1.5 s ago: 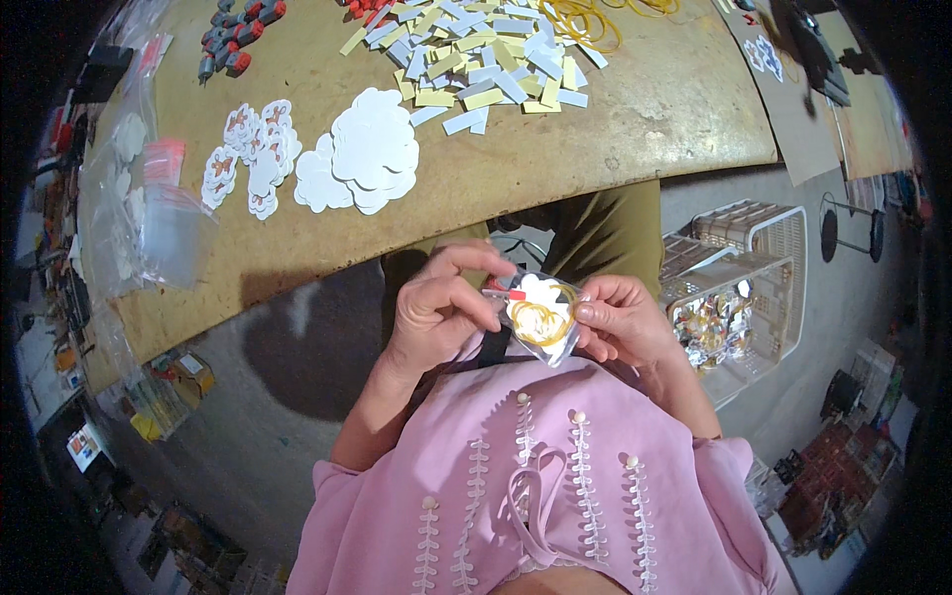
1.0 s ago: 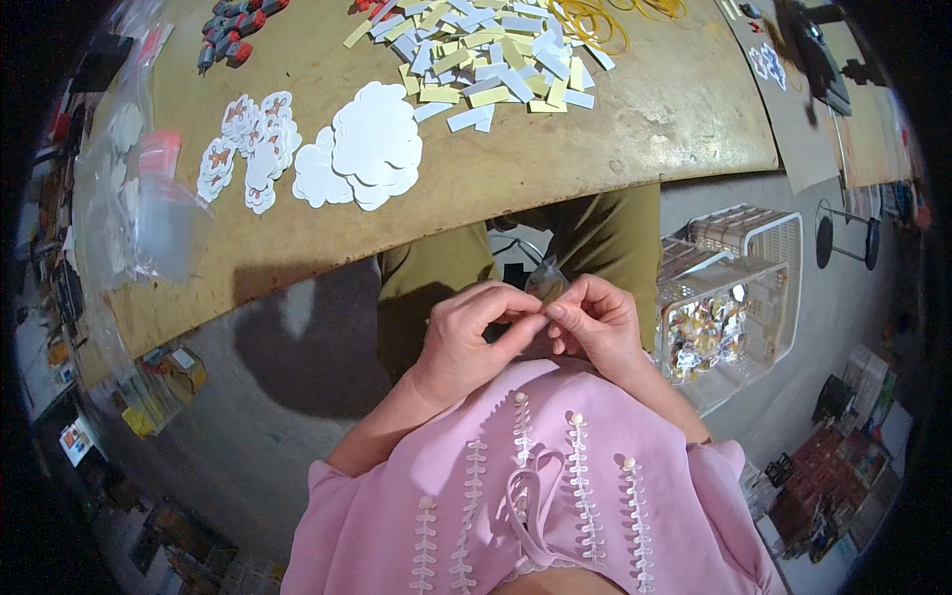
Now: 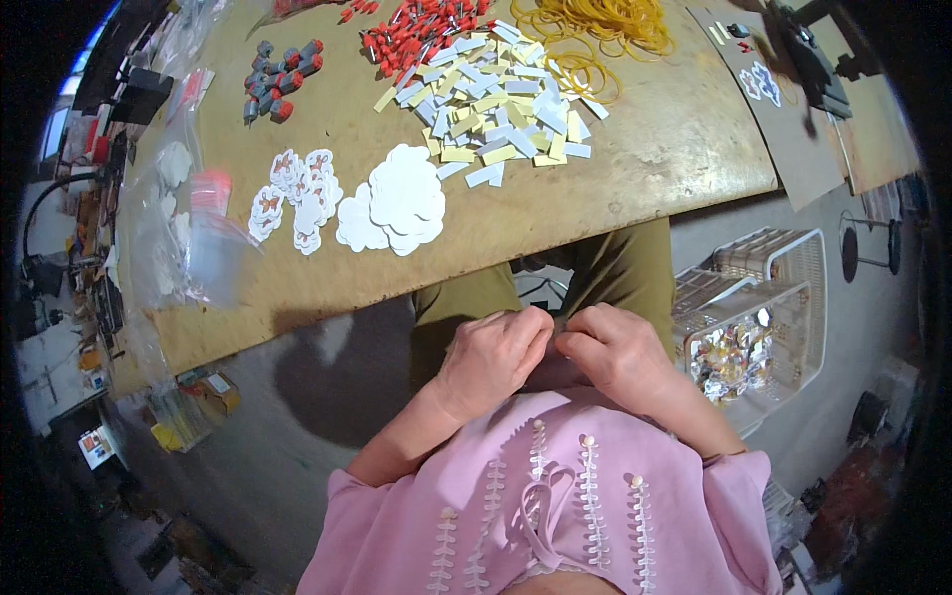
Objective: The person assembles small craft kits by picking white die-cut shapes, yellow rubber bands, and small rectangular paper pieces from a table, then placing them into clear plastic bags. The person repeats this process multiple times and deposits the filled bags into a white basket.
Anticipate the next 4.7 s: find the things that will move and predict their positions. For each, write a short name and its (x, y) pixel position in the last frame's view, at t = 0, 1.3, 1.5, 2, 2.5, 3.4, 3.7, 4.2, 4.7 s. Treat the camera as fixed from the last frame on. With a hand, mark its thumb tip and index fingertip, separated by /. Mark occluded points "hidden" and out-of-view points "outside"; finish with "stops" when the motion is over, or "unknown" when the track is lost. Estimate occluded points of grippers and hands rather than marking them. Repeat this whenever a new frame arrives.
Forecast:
clear zip bag with craft parts: (558, 333) (559, 304) (555, 304) (563, 298) (549, 308) (557, 316) (554, 308) (543, 321) (564, 313)
small yellow-backed paper strip: (480, 176) (503, 199) (489, 207) (509, 216) (553, 322) (553, 311) (553, 307) hidden hidden
left hand: (539, 333)/(540, 328) (476, 203)/(478, 183) (477, 213)/(481, 192) (505, 231)/(505, 220) (534, 334)/(541, 306) (538, 332)/(538, 321) (534, 326)/(532, 319) (536, 323)/(533, 314) (507, 328)/(506, 327)
right hand: (573, 363)/(564, 342) (585, 343)/(579, 319) (582, 344)/(576, 320) (590, 344)/(589, 320) (570, 351)/(570, 330) (573, 333)/(567, 312) (573, 326)/(573, 303) (570, 320)/(568, 313) (595, 334)/(590, 327)

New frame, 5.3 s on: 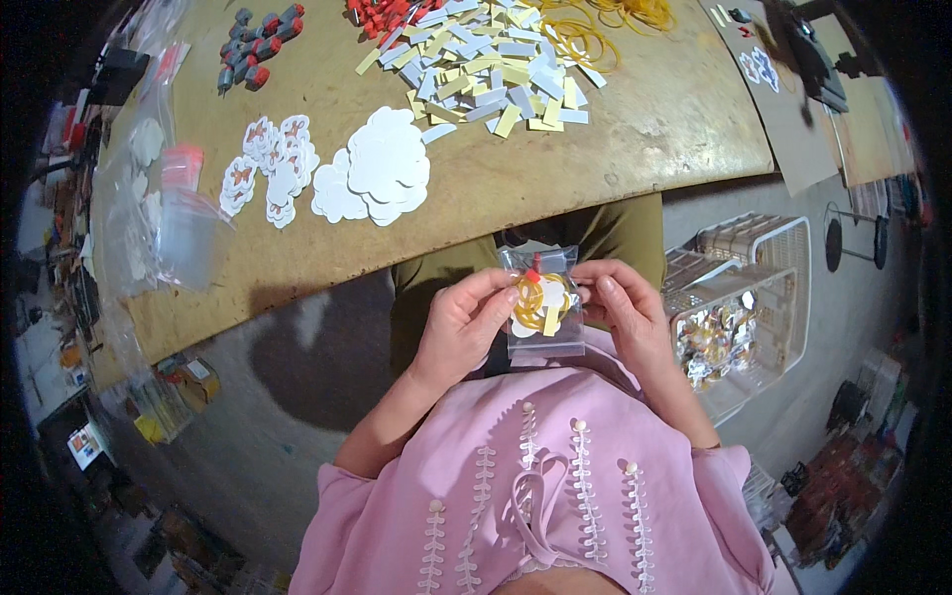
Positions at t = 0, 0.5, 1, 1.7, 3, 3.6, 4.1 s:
small clear zip bag: hidden hidden (201, 233) (466, 310) (507, 298) (500, 306) (505, 306)
plain white die-cut shape: hidden hidden hidden hidden hidden (339, 188) (379, 166)
left hand: (513, 293)/(524, 281) (446, 291)/(443, 285) (258, 255)/(240, 239) (467, 346)/(467, 338) (492, 297)/(488, 295) (465, 327)/(471, 316) (373, 188)/(373, 167)
right hand: (590, 287)/(574, 273) (713, 274)/(712, 262) (732, 288)/(733, 286) (496, 306)/(507, 319) (506, 299)/(519, 320) (537, 337)/(512, 317) (544, 330)/(520, 309)

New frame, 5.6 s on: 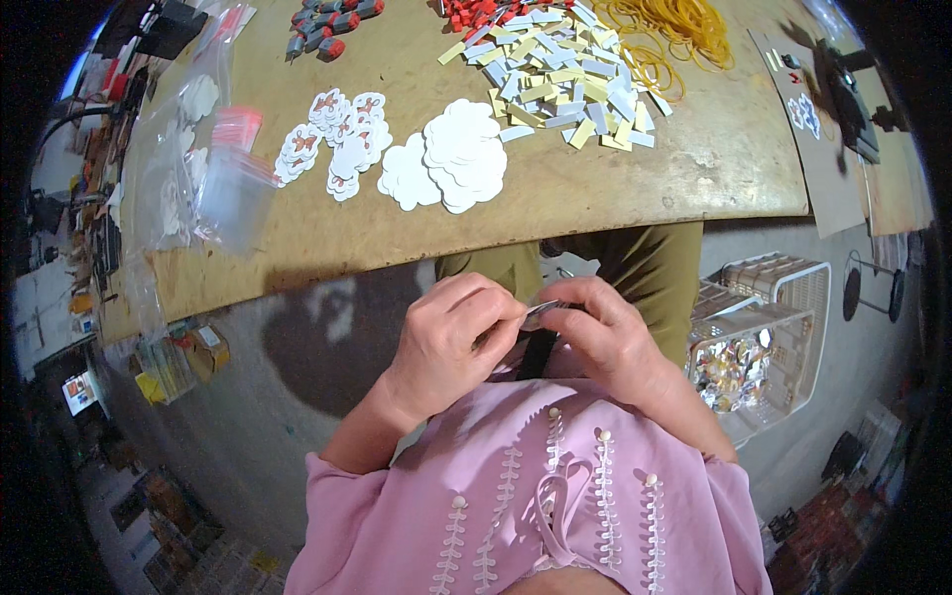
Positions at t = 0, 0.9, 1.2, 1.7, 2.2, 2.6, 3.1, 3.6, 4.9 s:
small die-cut shape with orange print: hidden hidden (352, 165) (353, 158) (348, 152) (308, 152) (537, 323) (529, 318) hidden
left hand: (515, 321)/(514, 316) (411, 235)/(406, 218) (344, 176)/(340, 163) (350, 177)/(341, 166) (334, 166)/(331, 154) (315, 174)/(311, 167) (514, 334)/(528, 313) (516, 324)/(517, 311) (519, 320)/(522, 297)
right hand: (560, 339)/(547, 320) (574, 339)/(558, 319) (576, 337)/(559, 319) (567, 342)/(553, 324) (560, 339)/(550, 323) (565, 347)/(554, 319) (549, 351)/(551, 333) (544, 346)/(543, 323) (560, 347)/(558, 336)

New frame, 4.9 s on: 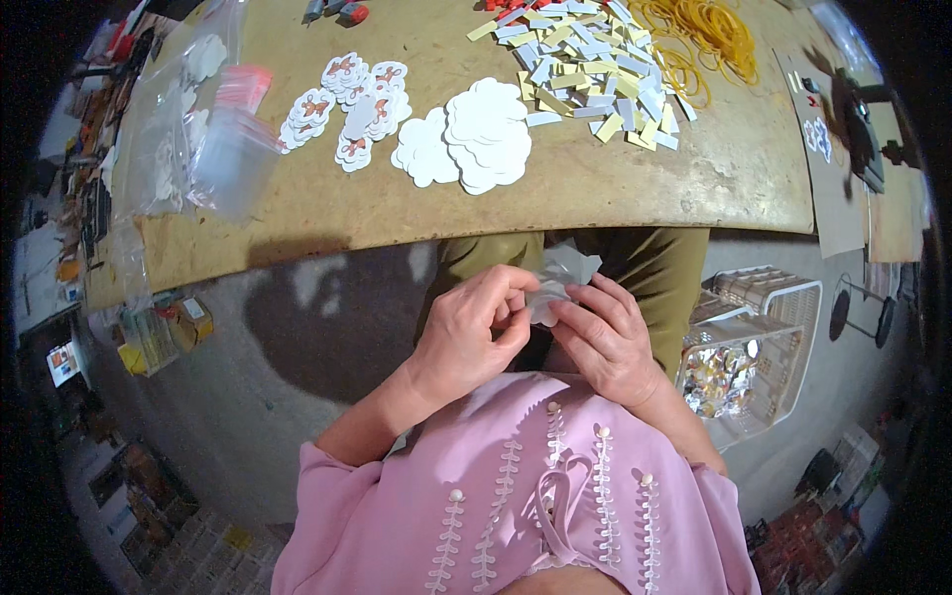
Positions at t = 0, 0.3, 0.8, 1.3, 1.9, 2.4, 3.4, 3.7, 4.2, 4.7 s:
small clear zip bag: (547, 296) (550, 286) (560, 297) (569, 285) (573, 287) (567, 292) (599, 277) (594, 279) (591, 285) (599, 283)
small bunch of yellow rubber bands: (684, 80) (684, 80) (684, 80) (684, 80) (684, 80) (684, 80) (684, 80) (684, 80) (684, 80) (652, 66)
left hand: (523, 311)/(529, 287) (526, 309)/(533, 285) (512, 263)/(520, 249) (350, 33)/(358, 11) (547, 296)/(575, 279) (491, 151)/(510, 139) (583, 288)/(600, 277) (563, 256)/(573, 248) (646, 80)/(652, 65) (644, 68)/(625, 49)
right hand: (561, 341)/(561, 330) (560, 337)/(558, 325) (581, 333)/(573, 304) (591, 327)/(585, 303) (579, 328)/(576, 302) (587, 325)/(581, 303) (597, 319)/(600, 294) (600, 325)/(604, 298) (597, 327)/(595, 302) (605, 322)/(606, 302)

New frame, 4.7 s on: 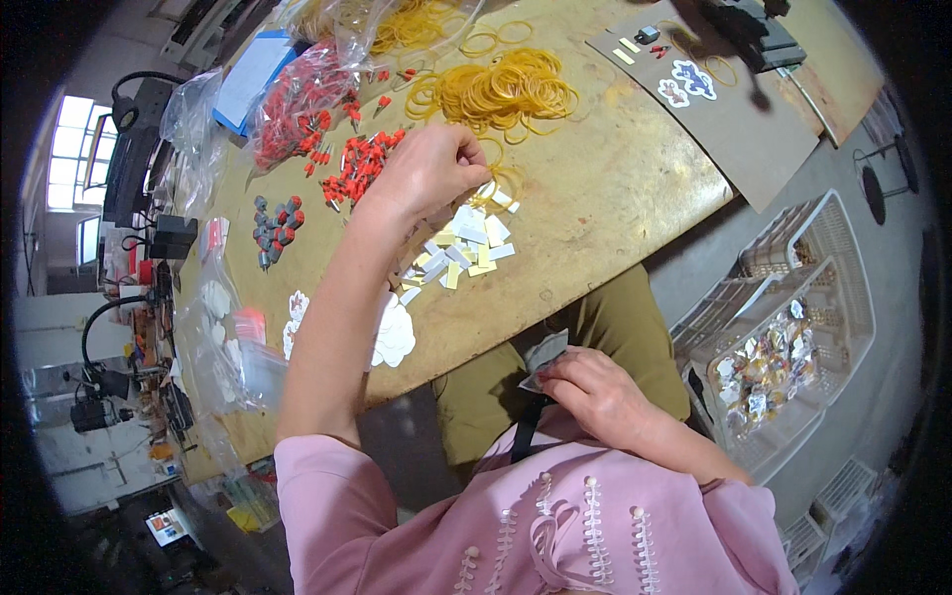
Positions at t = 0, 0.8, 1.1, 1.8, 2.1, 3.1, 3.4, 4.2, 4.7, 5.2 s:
small clear zip bag: (540, 375) (528, 384) (523, 390) (503, 380) (503, 387) (505, 411) (502, 412) (500, 406) (507, 404) (515, 402)
small bunch of yellow rubber bands: (492, 167) (429, 257) (431, 385) (462, 414) (507, 423) (504, 413) hidden hidden hidden hidden
left hand: (484, 177)/(466, 169) (417, 250)/(422, 213) (417, 374)/(419, 333) (442, 425)/(444, 397) (484, 417)/(485, 397) (504, 428)/(501, 407) (501, 421)/(500, 407) (493, 407)/(491, 398) (493, 402)/(495, 393) (507, 409)/(503, 404)
right hand: (559, 403)/(552, 388) (548, 413)/(539, 400) (544, 418)/(530, 401) (526, 416)/(515, 397) (519, 426)/(501, 403) (526, 420)/(511, 407) (514, 425)/(505, 411) (514, 421)/(504, 411) (513, 422)/(510, 407) (521, 419)/(520, 408)

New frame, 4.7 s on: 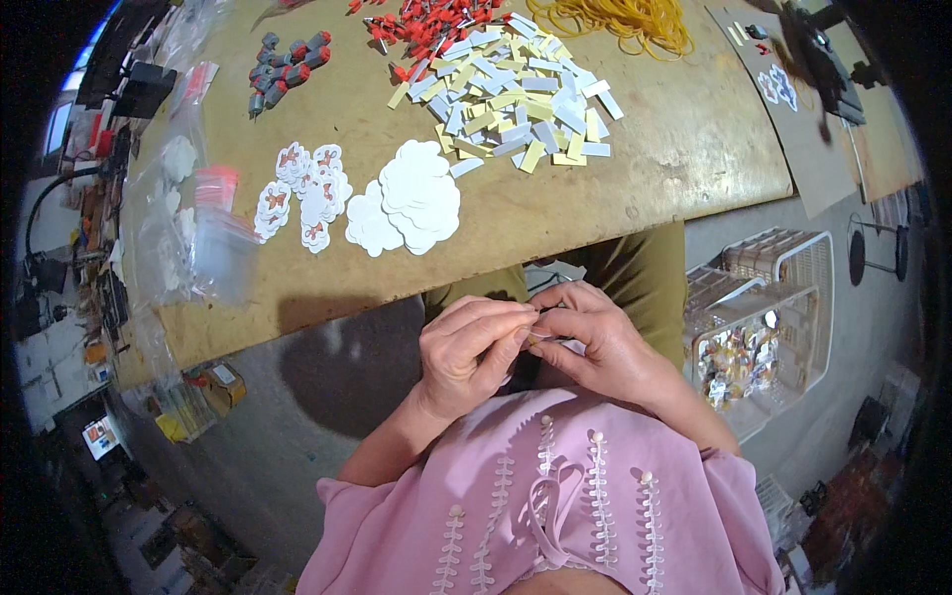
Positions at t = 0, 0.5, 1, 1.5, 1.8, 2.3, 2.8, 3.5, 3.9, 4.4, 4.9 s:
small clear zip bag: (535, 329) (542, 329) (533, 331) (548, 316) (578, 314) hidden hidden hidden hidden hidden hidden
small clear zip bag: hidden hidden hidden hidden hidden (237, 240) (449, 313) (524, 369) (513, 341) (480, 338) (515, 326)
small clear zip bag: hidden hidden hidden hidden hidden (229, 239) (429, 317) (461, 365) (199, 261) (216, 262) (216, 262)
left hand: (522, 324)/(528, 313) (531, 335)/(529, 328) (513, 333)/(513, 328) (535, 322)/(529, 317) (520, 351)/(515, 351) (278, 260)/(259, 245) (438, 343)/(447, 332) (480, 355)/(480, 335) (205, 273)/(176, 264) (465, 321)/(463, 320) (520, 353)/(509, 332)
right hand: (536, 352)/(535, 333) (545, 349)/(544, 336) (562, 316)/(558, 306) (556, 319)/(555, 313) (619, 297)/(616, 298) (786, 329)/(789, 334) (524, 323)/(528, 316) (533, 360)/(534, 366) (545, 341)/(546, 347) (517, 336)/(512, 343) (521, 330)/(528, 346)

